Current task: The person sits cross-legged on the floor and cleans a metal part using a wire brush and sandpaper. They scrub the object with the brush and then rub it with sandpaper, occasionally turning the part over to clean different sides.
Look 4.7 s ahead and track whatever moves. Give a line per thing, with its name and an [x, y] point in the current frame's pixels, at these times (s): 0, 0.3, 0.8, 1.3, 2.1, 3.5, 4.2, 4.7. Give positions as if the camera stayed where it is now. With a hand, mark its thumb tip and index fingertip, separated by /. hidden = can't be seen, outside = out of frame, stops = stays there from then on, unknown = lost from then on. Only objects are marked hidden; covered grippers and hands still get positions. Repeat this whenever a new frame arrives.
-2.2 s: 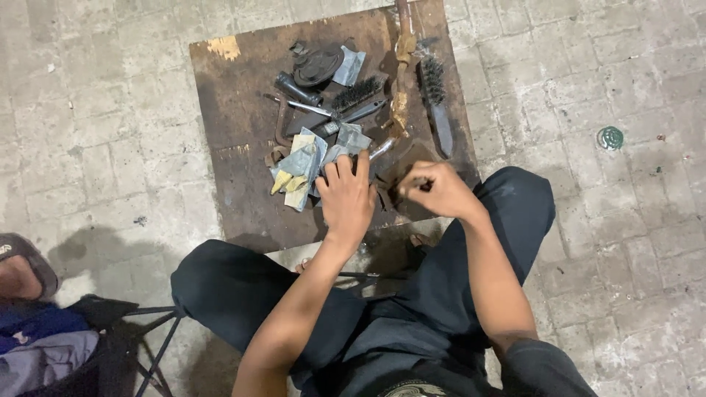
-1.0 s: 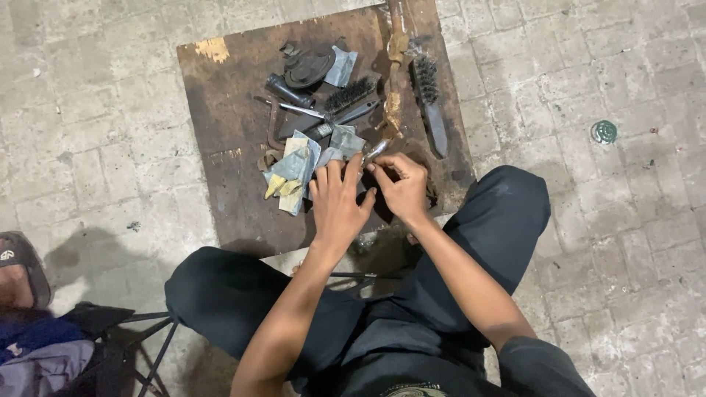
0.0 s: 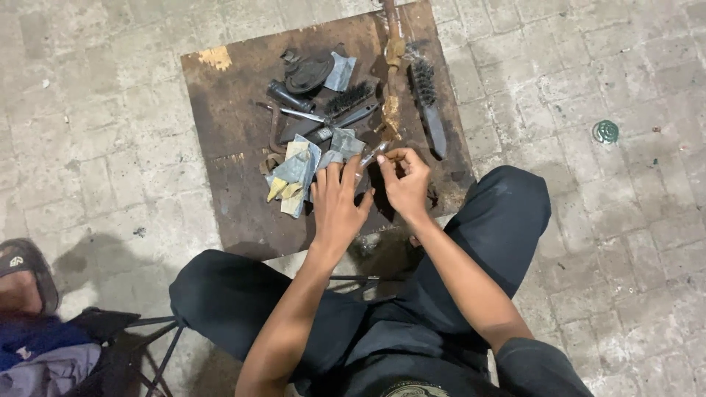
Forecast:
small dark piece of sandpaper: [387, 161] [382, 167] [379, 169] [378, 170] [374, 178] [374, 171] stops
left hand: [371, 192]/[359, 158] [368, 190]/[358, 158] [368, 190]/[358, 158] [366, 190]/[358, 158] [365, 190]/[359, 162] [358, 190]/[360, 163] stops
right hand: [382, 159]/[384, 159] [379, 163]/[381, 162] [378, 166]/[382, 167] [379, 167]/[382, 169] [377, 176]/[371, 177] [376, 174]/[372, 171] [378, 174]/[372, 171] [373, 177]/[365, 174]

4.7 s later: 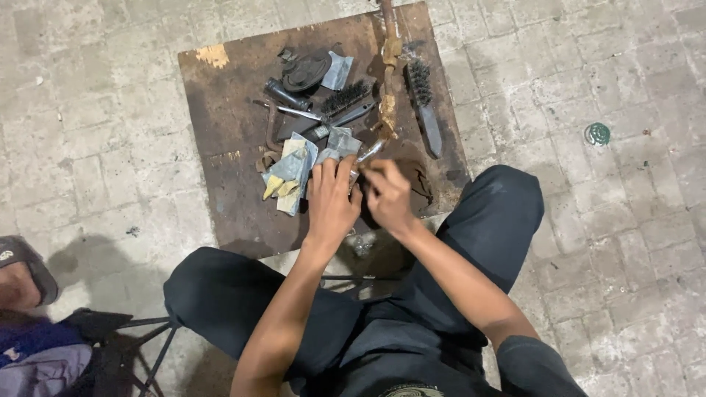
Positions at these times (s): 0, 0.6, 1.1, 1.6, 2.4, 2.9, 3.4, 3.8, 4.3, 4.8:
small dark piece of sandpaper: [365, 171] [373, 163] [379, 164] [377, 161] [399, 165] [387, 201] [411, 204] [411, 193] [426, 178] [382, 182]
left hand: [352, 188]/[353, 158] [352, 188]/[354, 160] [353, 186]/[354, 161] [353, 187]/[354, 163] [359, 190]/[354, 161] [370, 189]/[354, 160] [370, 186]/[352, 160] [369, 185]/[351, 159] [374, 190]/[356, 160] [364, 194]/[361, 160]
right hand: [369, 175]/[361, 172] [377, 164]/[370, 162] [380, 163]/[374, 162] [379, 162]/[373, 159] [390, 156]/[385, 156] [390, 207]/[388, 211] [402, 207]/[397, 201] [401, 195]/[406, 191] [412, 174]/[416, 168] [373, 176]/[374, 174]

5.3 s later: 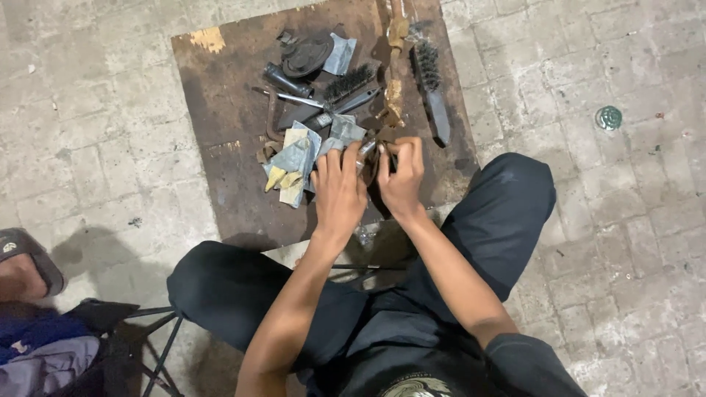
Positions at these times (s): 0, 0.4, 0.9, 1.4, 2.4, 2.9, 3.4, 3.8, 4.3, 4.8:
small dark piece of sandpaper: [388, 156] [374, 163] [398, 157] [368, 157] [377, 157] [396, 146] [383, 157] [382, 156] [398, 140] [389, 137]
right hand: [384, 145]/[388, 154] [369, 167]/[372, 170] [388, 150]/[389, 148] [377, 166]/[366, 155] [381, 182]/[369, 151] [399, 159]/[396, 139] [379, 164]/[376, 153] [381, 161]/[377, 155] [402, 146]/[396, 137] [381, 152]/[386, 133]

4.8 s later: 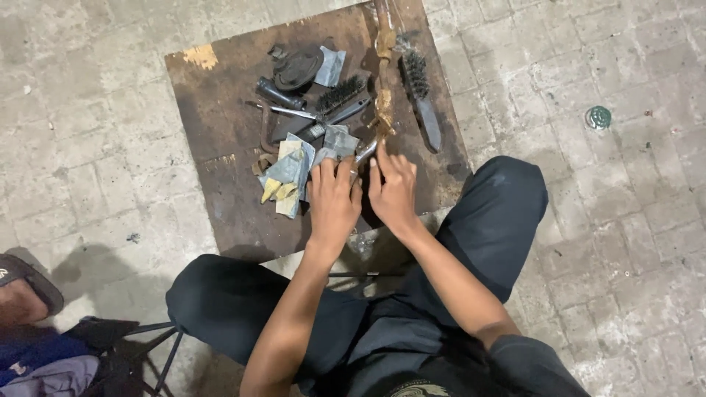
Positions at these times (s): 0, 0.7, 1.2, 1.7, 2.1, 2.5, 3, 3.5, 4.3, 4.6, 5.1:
rusty bent metal bar with brackets: [384, 115] [386, 108] [383, 109] [376, 106] [376, 106] [370, 100] [366, 130] [376, 132] [386, 114] [382, 120] [383, 125]
small dark piece of sandpaper: [381, 146] [405, 139] [435, 132] [437, 124] hidden hidden hidden hidden hidden [368, 137] [373, 131]
left hand: [356, 183]/[353, 161] [350, 185]/[335, 154] [340, 183]/[332, 153] [329, 187]/[313, 146] [325, 189]/[311, 145] [328, 194]/[313, 148] [308, 211]/[299, 165] [321, 213]/[316, 170] [369, 186]/[343, 170] [359, 176]/[335, 171] [362, 184]/[325, 186]
right hand: [373, 160]/[378, 141] [415, 150]/[401, 141] [438, 139]/[425, 131] [440, 128]/[426, 125] [393, 90]/[388, 90] [386, 59]/[379, 58] [383, 97]/[380, 100] [388, 95]/[387, 82] [409, 81]/[401, 81] [374, 154]/[366, 140] [386, 148]/[366, 128]

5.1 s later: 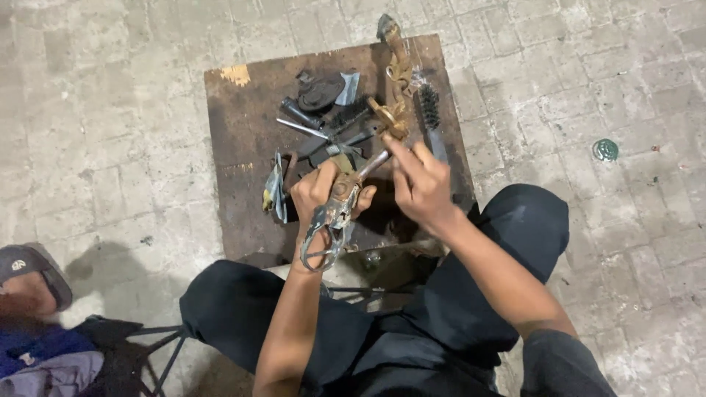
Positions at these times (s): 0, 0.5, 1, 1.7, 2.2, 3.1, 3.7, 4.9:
rusty bent metal bar with brackets: [396, 129] [395, 131] [395, 126] [395, 125] [390, 121] [387, 112] [371, 107] [386, 103]
small dark piece of sandpaper: [386, 139] [382, 146] [381, 143] [374, 156] [357, 164] [347, 147] [354, 116] [346, 147]
left hand: [374, 184]/[338, 189] [380, 186]/[339, 188] [371, 178]/[336, 184] [373, 176]/[335, 185] [365, 170]/[330, 182] [363, 156]/[337, 168] [354, 162]/[332, 165] [372, 166]/[348, 167]
right hand: [398, 156]/[379, 136] [395, 165]/[379, 145] [398, 170]/[380, 139] [388, 180]/[368, 158] [377, 185]/[354, 161] [368, 171]/[347, 144] [384, 151]/[353, 110] [373, 176]/[347, 143]

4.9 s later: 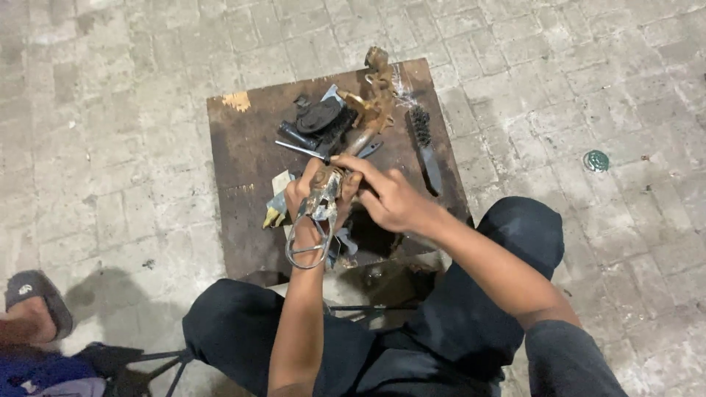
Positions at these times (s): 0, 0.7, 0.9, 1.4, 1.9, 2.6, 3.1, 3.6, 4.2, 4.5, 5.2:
small dark piece of sandpaper: [336, 160] [352, 138] [354, 138] [351, 132] [345, 155] [351, 148] [363, 134] [365, 128] [349, 159] [344, 161] [360, 139]
left hand: [360, 176]/[339, 179] [362, 172]/[332, 184] [360, 176]/[336, 190] [358, 172]/[325, 185] [361, 173]/[336, 190] [359, 178]/[334, 192] stops
right hand: [363, 187]/[338, 156] [377, 160]/[346, 135] [382, 156]/[352, 132] [375, 157]/[350, 127] [373, 175]/[336, 148] [374, 163]/[349, 151] [381, 156]/[357, 137] [390, 149]/[363, 125] [378, 170]/[343, 160] [374, 182]/[342, 159] [376, 164]/[359, 144]

